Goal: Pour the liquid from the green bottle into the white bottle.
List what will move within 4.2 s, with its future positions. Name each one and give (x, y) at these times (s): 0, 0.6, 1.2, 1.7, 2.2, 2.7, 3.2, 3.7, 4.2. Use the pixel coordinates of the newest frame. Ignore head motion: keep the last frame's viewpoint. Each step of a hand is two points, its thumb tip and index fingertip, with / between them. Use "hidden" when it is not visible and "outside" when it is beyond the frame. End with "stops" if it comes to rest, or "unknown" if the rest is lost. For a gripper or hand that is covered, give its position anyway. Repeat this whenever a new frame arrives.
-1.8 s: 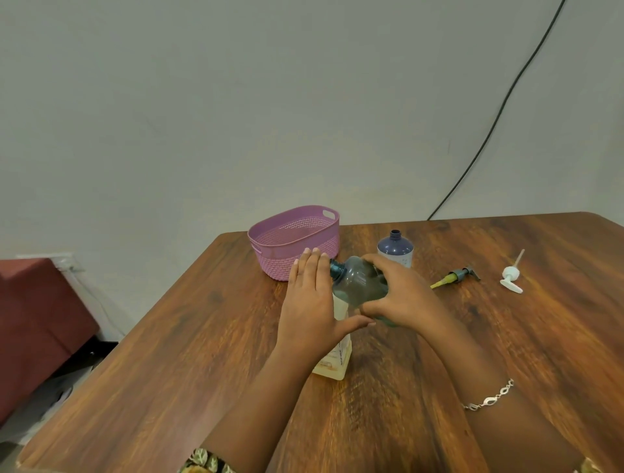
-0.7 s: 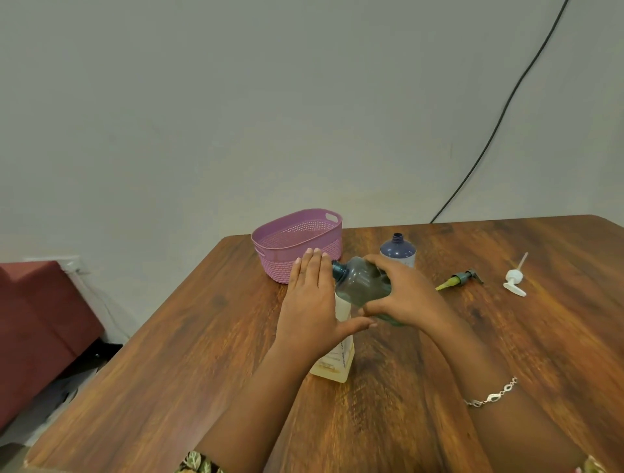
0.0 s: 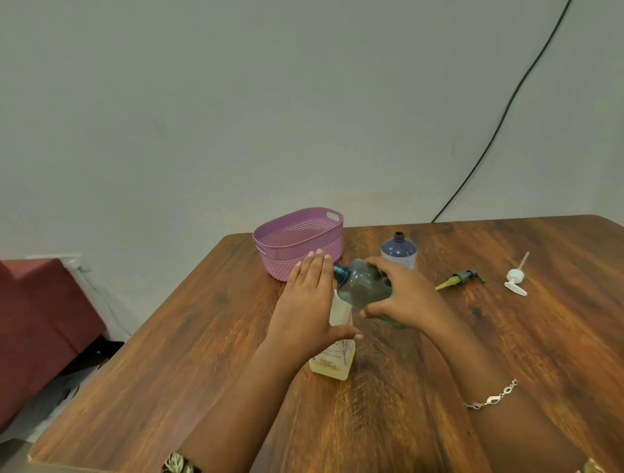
left hand: (368, 319)/(331, 240) (362, 319)/(333, 240) (358, 320)/(335, 242) (358, 322)/(335, 243) (361, 316)/(336, 243) (360, 315)/(336, 243) (356, 320)/(337, 245) (352, 313)/(338, 247) (338, 301)/(336, 246)

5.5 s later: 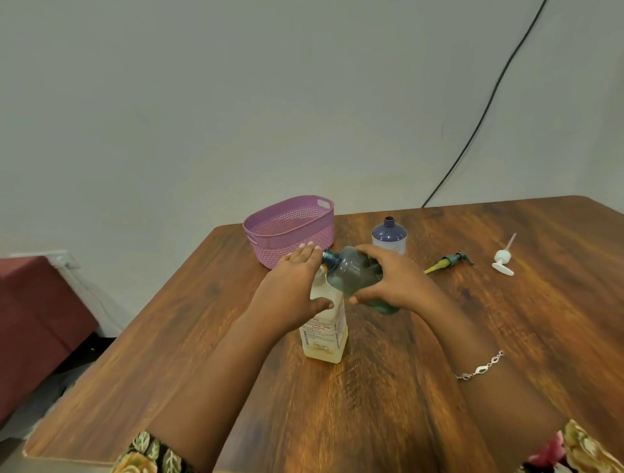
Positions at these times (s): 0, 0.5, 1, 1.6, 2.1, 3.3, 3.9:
left hand: (339, 293)/(327, 232) (346, 310)/(332, 234) (333, 309)/(323, 233) (333, 302)/(327, 229) (331, 301)/(327, 232) (332, 300)/(324, 245) (330, 295)/(326, 242)

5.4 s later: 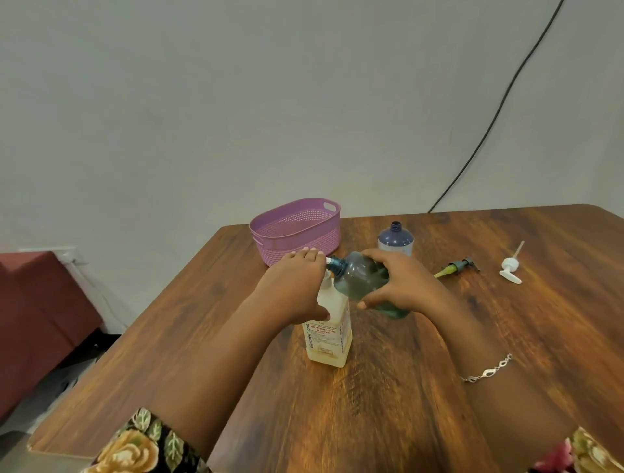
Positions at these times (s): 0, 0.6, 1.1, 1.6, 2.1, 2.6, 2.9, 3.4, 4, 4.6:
left hand: (337, 306)/(333, 241) (353, 305)/(336, 234) (359, 285)/(334, 228) (353, 279)/(328, 222) (356, 291)/(331, 232) (351, 295)/(329, 244) (352, 287)/(323, 248) (352, 289)/(322, 250) (350, 284)/(319, 251) (347, 280)/(325, 257)

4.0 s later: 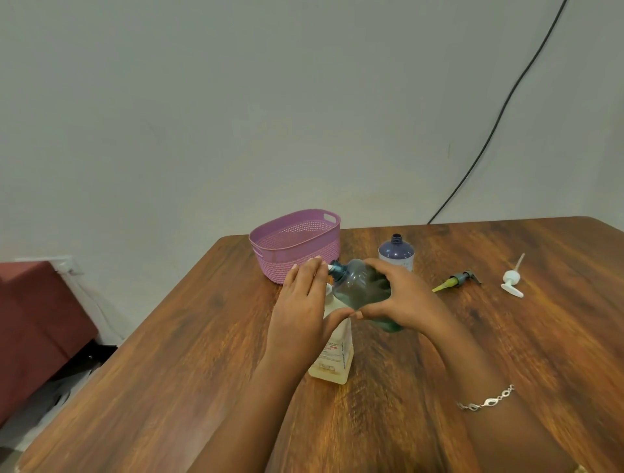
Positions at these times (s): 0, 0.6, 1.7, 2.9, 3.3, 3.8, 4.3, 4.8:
left hand: (352, 301)/(320, 266) (349, 296)/(326, 273) (347, 281)/(330, 266) (326, 270)/(320, 260) (331, 277)/(327, 266) (331, 275)/(329, 279) (327, 274)/(328, 278) (320, 264)/(327, 278)

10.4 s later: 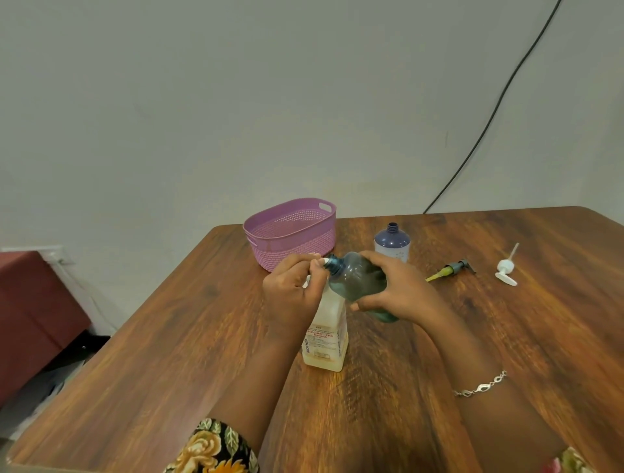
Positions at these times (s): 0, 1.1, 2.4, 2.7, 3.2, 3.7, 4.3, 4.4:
left hand: (313, 255)/(320, 264) (313, 255)/(318, 271) (307, 246)/(319, 257) (307, 252)/(317, 266) (311, 253)/(320, 266) (310, 249)/(318, 263) (308, 248)/(314, 266) (307, 250)/(310, 274)

